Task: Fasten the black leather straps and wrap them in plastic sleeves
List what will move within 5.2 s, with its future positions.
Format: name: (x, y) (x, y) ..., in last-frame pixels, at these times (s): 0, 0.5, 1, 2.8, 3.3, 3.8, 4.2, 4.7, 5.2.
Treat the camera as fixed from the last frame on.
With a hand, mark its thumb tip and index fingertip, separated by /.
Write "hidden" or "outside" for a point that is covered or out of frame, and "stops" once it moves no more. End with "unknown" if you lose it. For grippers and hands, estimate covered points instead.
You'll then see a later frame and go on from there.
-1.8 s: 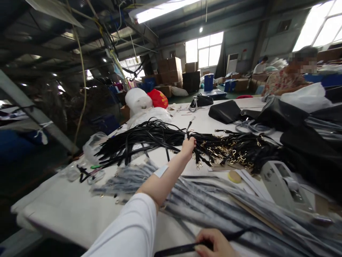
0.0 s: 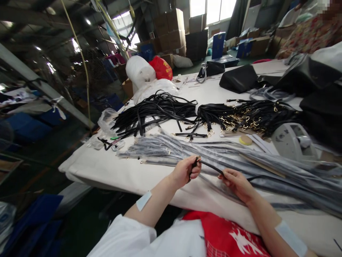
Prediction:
long black leather strap: (256, 177) (256, 177) (270, 178) (280, 189) (249, 183) (250, 180) (248, 182) (242, 182) (244, 179)
short black strap with gold buckle: (192, 168) (198, 173) (223, 176) (232, 182) (228, 178) (231, 181) (229, 179) stops
left hand: (198, 158)/(198, 163) (207, 165)/(206, 172) (230, 178)/(229, 184) (243, 191)/(237, 185) (240, 185)/(239, 182) (243, 189)/(244, 186) (241, 186)/(241, 183) (243, 188)/(242, 181) (247, 187)/(244, 180)
right hand: (223, 173)/(221, 178) (220, 174)/(219, 179) (258, 175)/(241, 172) (268, 185)/(261, 174) (255, 182)/(255, 195) (253, 183)/(250, 194) (253, 183)/(249, 189) (245, 181)/(241, 187) (247, 180)/(247, 186)

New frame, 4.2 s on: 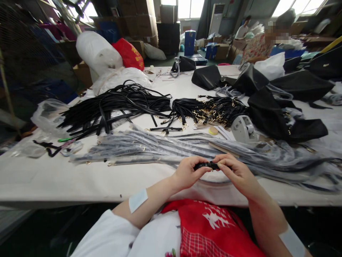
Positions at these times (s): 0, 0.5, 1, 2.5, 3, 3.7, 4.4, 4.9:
long black leather strap: (215, 166) (212, 166) (213, 164) (211, 162) (211, 172) stops
short black strap with gold buckle: (201, 166) (202, 167) (202, 165) (180, 159) (188, 169) (195, 169) (197, 165) (199, 166)
left hand: (211, 170)/(210, 167) (212, 171)/(211, 166) (215, 170)/(213, 164) (187, 149)/(181, 158) (195, 179)/(193, 177) (202, 179)/(203, 170) (208, 171)/(203, 168) (208, 174)/(202, 169)
right hand: (219, 166)/(216, 171) (213, 165)/(211, 171) (215, 164)/(215, 169) (216, 166)/(217, 162) (208, 163)/(208, 175) (206, 165)/(213, 177) (208, 161)/(211, 174) (206, 163)/(212, 175)

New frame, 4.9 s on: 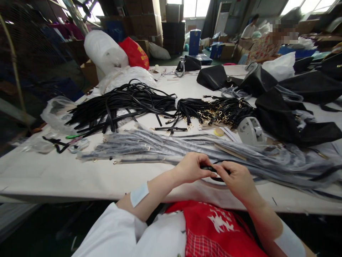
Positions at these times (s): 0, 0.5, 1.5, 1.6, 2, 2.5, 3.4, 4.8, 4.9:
long black leather strap: (218, 173) (221, 169) (212, 168) (212, 166) (211, 166) (201, 169) (205, 174) stops
short black strap with gold buckle: (206, 168) (206, 168) (164, 159) (153, 156) (133, 154) (121, 163) stops
short black strap with gold buckle: (170, 128) (170, 128) (170, 128) (170, 128) (170, 128) (170, 128) (167, 132) (173, 158) (183, 161)
left hand: (216, 177)/(210, 171) (218, 177)/(213, 171) (159, 144)/(150, 157) (148, 143)/(139, 155) (128, 145)/(122, 152) (168, 134)/(169, 132) (181, 133)/(182, 133) (175, 160)/(173, 164) (186, 164)/(183, 168)
right hand: (214, 165)/(219, 177) (218, 167)/(221, 179) (216, 174)/(220, 176) (217, 171)/(219, 174) (214, 171)/(215, 174) (211, 169)/(211, 169) (186, 121)/(189, 120) unknown

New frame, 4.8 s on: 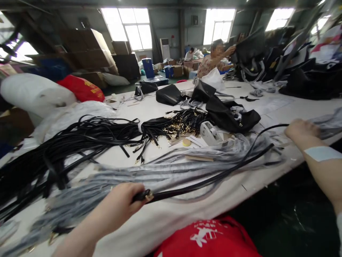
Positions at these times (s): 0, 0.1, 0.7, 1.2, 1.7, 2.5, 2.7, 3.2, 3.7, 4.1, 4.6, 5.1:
short black strap with gold buckle: (141, 196) (155, 192) (154, 206) (137, 205) (124, 205) (128, 198) (129, 195) (127, 182) (159, 186) (168, 180) stops
long black leather strap: hidden (241, 154) (237, 173) (180, 180) (183, 176) (177, 178) (177, 177) (175, 180) (179, 185) (188, 167) stops
left hand: (142, 198)/(141, 204) (157, 194)/(156, 200) (171, 192)/(168, 201) (148, 174)/(153, 183) (135, 177)/(140, 177) (114, 171)/(136, 168) (115, 171)/(138, 169) (136, 172)/(141, 168) (171, 178)/(171, 172) (174, 181)/(178, 174) (174, 180)/(178, 170) (179, 181)/(181, 172)

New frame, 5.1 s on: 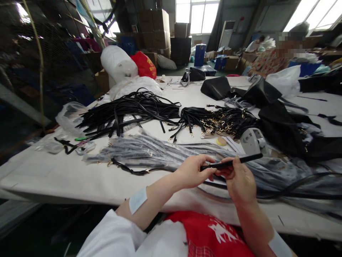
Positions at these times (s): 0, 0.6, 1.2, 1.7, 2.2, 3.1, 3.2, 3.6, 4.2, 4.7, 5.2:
long black leather strap: (230, 164) (230, 164) (230, 167) (232, 165) (229, 170) (268, 194) (269, 195) (274, 193) stops
left hand: (216, 172)/(218, 165) (214, 168)/(219, 164) (211, 169)/(216, 165) (214, 176)/(216, 164) (215, 168)/(209, 166) (218, 176)/(212, 172) (219, 177)/(213, 171) (224, 177)/(216, 171) (223, 177)/(216, 170) (222, 178)/(216, 171) (224, 177)/(218, 169)
right hand: (236, 157)/(224, 161) (238, 157)/(226, 161) (236, 164)/(224, 165) (228, 162)/(226, 156) (223, 165)/(222, 172) (215, 165)/(214, 175) (216, 165)/(215, 174) (219, 165)/(219, 175) (221, 171)/(220, 177) (222, 171)/(219, 175) (223, 171)/(220, 178)

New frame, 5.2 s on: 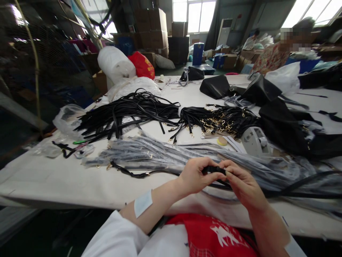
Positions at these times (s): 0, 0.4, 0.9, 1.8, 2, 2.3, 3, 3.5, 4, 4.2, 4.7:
short black strap with gold buckle: (209, 170) (213, 173) (214, 177) (218, 174) (218, 176) (215, 177) (219, 178) (227, 182) (224, 178) (225, 175) (218, 176)
long black leather strap: (278, 193) (277, 193) (279, 192) (278, 193) (278, 193) (278, 194) (281, 196) (283, 193) (255, 177) (250, 176) (237, 180)
left hand: (226, 179)/(220, 171) (230, 182)/(224, 172) (229, 185)/(222, 178) (220, 169)/(204, 173) (220, 169)/(204, 174) (218, 169)/(204, 174) (221, 174)/(209, 181) (225, 178)/(218, 190) (209, 155)/(194, 168) (206, 155)/(204, 148) (218, 185)/(218, 186)
right hand: (226, 173)/(222, 180) (227, 174)/(223, 181) (223, 173)/(218, 181) (223, 172)/(218, 176) (221, 173)/(216, 176) (219, 174)/(214, 176) (223, 177)/(217, 179) (216, 181)/(214, 174) (242, 173)/(241, 167) (234, 174)/(233, 168) (227, 188)/(223, 183)

